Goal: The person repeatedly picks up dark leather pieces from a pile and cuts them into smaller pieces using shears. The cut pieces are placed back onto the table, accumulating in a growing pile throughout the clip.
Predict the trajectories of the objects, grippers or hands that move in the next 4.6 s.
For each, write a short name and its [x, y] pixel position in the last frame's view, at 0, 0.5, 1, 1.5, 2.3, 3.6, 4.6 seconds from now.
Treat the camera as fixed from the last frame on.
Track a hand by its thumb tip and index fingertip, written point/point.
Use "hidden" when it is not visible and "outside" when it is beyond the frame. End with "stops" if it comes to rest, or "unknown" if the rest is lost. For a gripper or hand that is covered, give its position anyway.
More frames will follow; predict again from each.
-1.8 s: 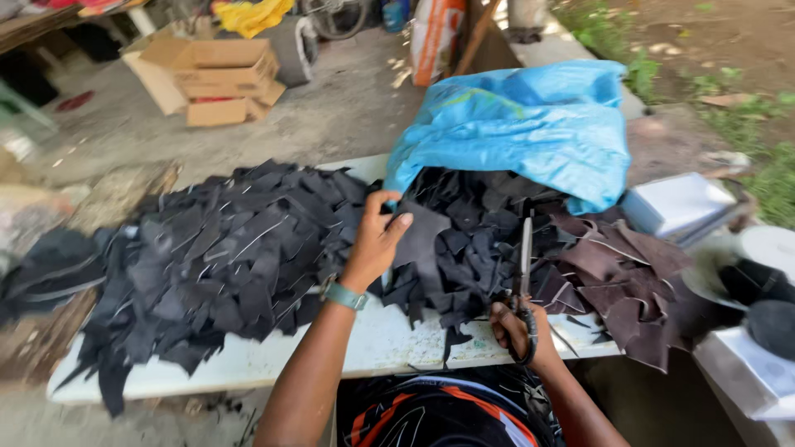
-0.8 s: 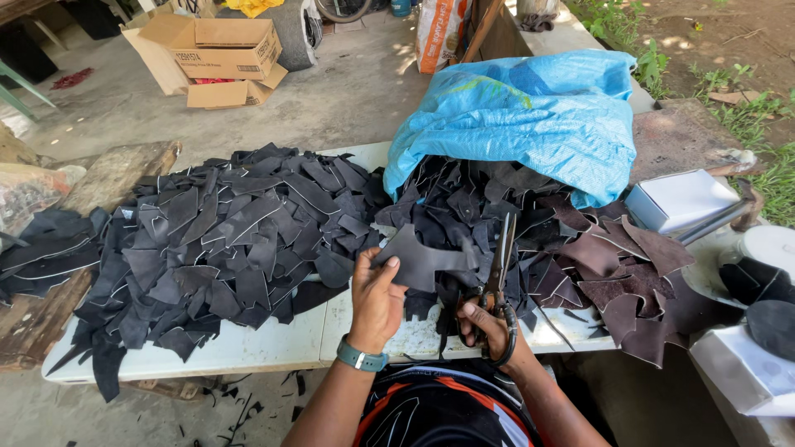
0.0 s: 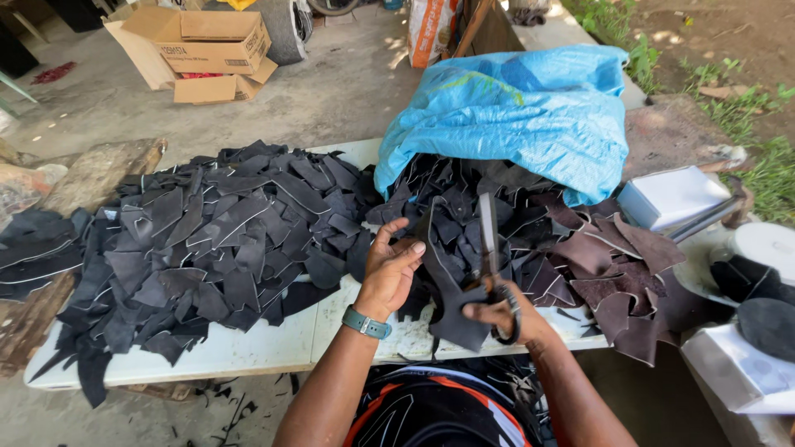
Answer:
large metal shears with black handles: [493, 273] [514, 268] [537, 249] [539, 252] [542, 252] [446, 314] [435, 306]
dark leather piece with a narrow middle and wide ends: [447, 288] [429, 266] [446, 276] [442, 268] [437, 264] [391, 208] [392, 213]
left hand: [420, 246]/[408, 220] [392, 235]/[386, 225] [394, 283]/[393, 252] [390, 285]/[383, 244] [383, 271]/[367, 241] [406, 243]/[399, 205] [406, 241]/[401, 210]
right hand: [467, 313]/[470, 299] [477, 301]/[476, 291] [496, 272]/[494, 263] [495, 277]/[493, 263] [497, 274]/[496, 260] [433, 337]/[437, 343] [419, 320]/[417, 321]

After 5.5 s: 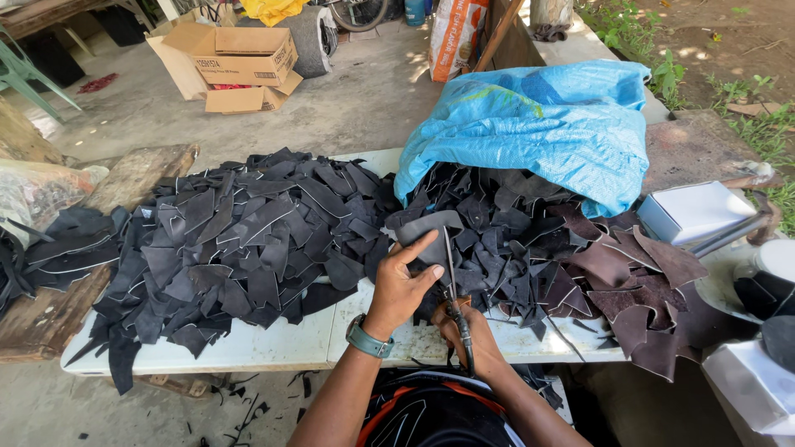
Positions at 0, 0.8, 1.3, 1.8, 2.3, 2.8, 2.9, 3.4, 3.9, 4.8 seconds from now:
large metal shears with black handles: [456, 305] [462, 301] [464, 299] [472, 297] [544, 290] [553, 297] [545, 296] [575, 277] [518, 260] [514, 278]
dark leather piece with a narrow middle and wide ends: [426, 235] [445, 248] [446, 252] [418, 247] [260, 183] stops
dark leather piece with a wide head and narrow tail: hidden hidden hidden hidden hidden [472, 272] [468, 270] [438, 270] [457, 253] [427, 226]
left hand: [441, 269]/[437, 231] [453, 282]/[453, 242] [455, 289]/[452, 250] [439, 271]/[432, 235] [292, 203]/[267, 184] [475, 276]/[476, 266] [473, 264]/[472, 255] [448, 237]/[458, 228] [430, 248]/[429, 208] [410, 225]/[415, 219]
right hand: [441, 320]/[439, 324] [441, 309]/[440, 319] [445, 306]/[447, 320] [450, 305]/[454, 324] [516, 302]/[511, 318] [525, 302]/[517, 315] [520, 304]/[511, 317] [526, 296]/[529, 278] [470, 285]/[479, 277] [478, 290]/[470, 302]

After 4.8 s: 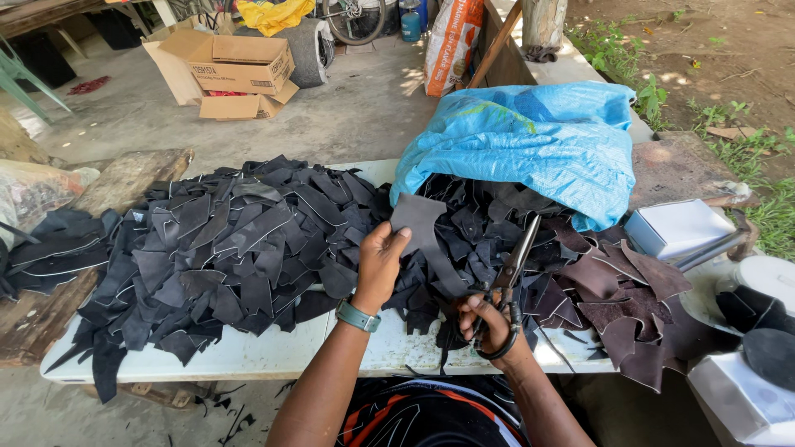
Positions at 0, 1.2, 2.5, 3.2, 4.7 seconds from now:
large metal shears with black handles: [508, 286] [455, 307] [468, 300] [519, 306] [456, 318]
dark leather piece with a wide head and narrow tail: [424, 233] [430, 229] [445, 275] hidden hidden
left hand: [407, 232]/[412, 226] [438, 249]/[431, 217] [452, 280]/[447, 258] [458, 298]/[465, 277] [432, 254]/[428, 203]
right hand: [473, 296]/[465, 308] [435, 317]/[438, 330] [446, 314]/[444, 332] [490, 311]/[484, 327] [436, 327]/[441, 331]

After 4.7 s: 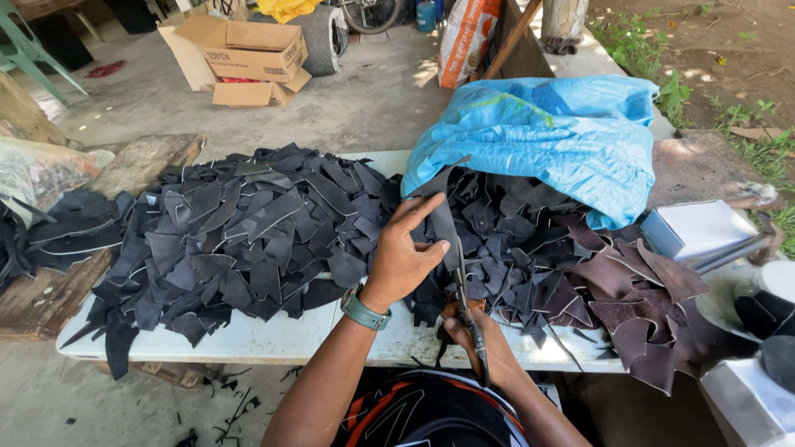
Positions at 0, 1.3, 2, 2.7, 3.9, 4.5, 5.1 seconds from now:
large metal shears with black handles: [465, 310] [469, 311] [477, 303] [513, 298] [539, 285] [518, 258] [529, 255]
long dark leather strip: [440, 217] [448, 257] [459, 288] [265, 177] hidden hidden hidden
broad notched dark leather piece: hidden hidden hidden hidden [461, 235] [454, 257] [447, 253]
left hand: [445, 245]/[443, 193] [451, 266]/[450, 226] [464, 301]/[467, 260] [293, 192]/[259, 175] [455, 228]/[451, 220] [450, 253]/[454, 241] [437, 268]/[441, 223]
right hand: [444, 319]/[448, 323] [451, 327]/[448, 331] [455, 319]/[455, 328] [490, 306]/[485, 323] [500, 292]/[495, 295] [478, 292]/[471, 283] [479, 273]/[485, 264]

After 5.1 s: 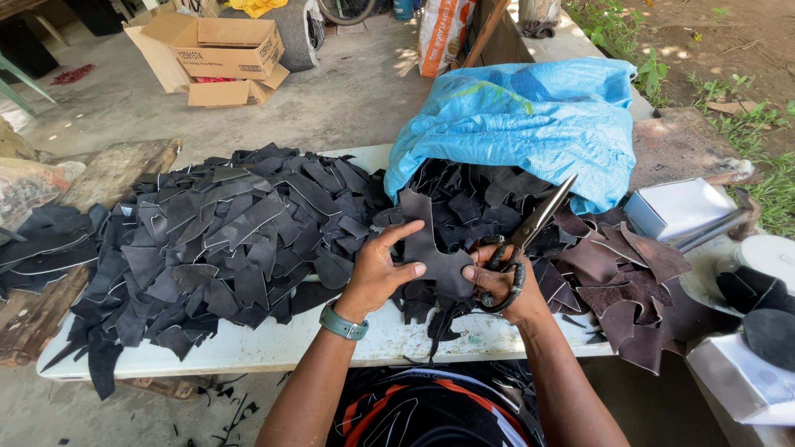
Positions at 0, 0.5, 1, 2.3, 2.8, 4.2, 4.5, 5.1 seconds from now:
large metal shears with black handles: [515, 248] [519, 245] [520, 257] [454, 298] [459, 295] [491, 289] [527, 284] [543, 282]
broad notched dark leather piece: [432, 252] [431, 257] [412, 247] [425, 237] [436, 251] [292, 178] hidden hidden
left hand: [423, 269]/[424, 223] [422, 256]/[415, 214] [412, 257]/[407, 204] [434, 254]/[426, 199] [445, 272]/[439, 215] [317, 202]/[286, 165] [270, 192]/[240, 165] [445, 276]/[456, 261]
right hand: [467, 270]/[472, 260] [470, 267]/[478, 255] [481, 268]/[479, 271] [437, 313]/[437, 320] [442, 309]/[444, 318] [466, 304]/[468, 319] [502, 293]/[496, 308] [513, 291]/[506, 308]

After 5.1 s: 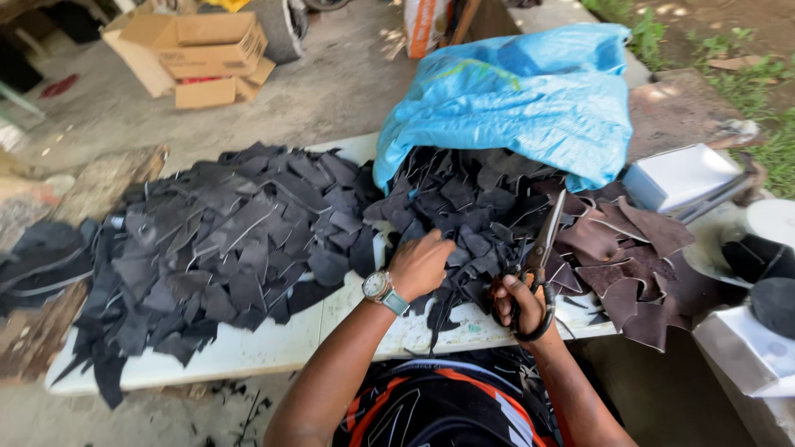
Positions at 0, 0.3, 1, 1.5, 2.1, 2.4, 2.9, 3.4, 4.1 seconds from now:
large metal shears with black handles: [538, 267] [552, 264] [532, 249] [510, 235] [455, 300] [446, 300] [447, 291] [454, 287] [458, 279]
small pointed dark leather piece: hidden [479, 258] [464, 257] [437, 253] [401, 228] [401, 243] [407, 239] [422, 256] [419, 259]
left hand: [438, 267]/[448, 250] [466, 290]/[474, 289] [449, 272]/[464, 266] [436, 269]/[428, 245] [404, 243]/[404, 225] [406, 242]/[406, 230] [420, 248]/[413, 220] [436, 267]/[431, 237] [425, 274]/[425, 245]
right hand: [508, 277]/[501, 296] [522, 273]/[515, 288] [476, 273]/[476, 258] [460, 256]/[464, 249] [437, 316]/[440, 321] [428, 317]/[433, 324] [429, 304]/[437, 320] [439, 305]/[438, 311] [441, 298]/[442, 309]

